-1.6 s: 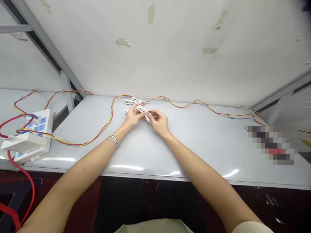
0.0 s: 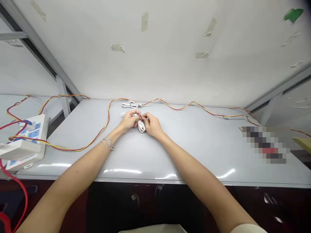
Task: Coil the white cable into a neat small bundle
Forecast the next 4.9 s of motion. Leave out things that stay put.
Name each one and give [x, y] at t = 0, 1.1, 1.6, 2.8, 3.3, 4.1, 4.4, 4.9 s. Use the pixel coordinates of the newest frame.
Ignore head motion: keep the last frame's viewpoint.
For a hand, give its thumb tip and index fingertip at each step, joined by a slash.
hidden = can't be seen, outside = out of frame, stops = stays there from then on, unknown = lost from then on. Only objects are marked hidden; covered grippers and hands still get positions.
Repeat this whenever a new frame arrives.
coiled white cable: [140, 124] [144, 121] [146, 118] stops
right hand: [144, 118]/[142, 119] [143, 115]/[146, 118] [140, 120]/[142, 119] [144, 119]/[147, 110] [144, 119]/[146, 108] [145, 117]/[149, 107] [146, 117]/[149, 108] [145, 118]/[146, 109]

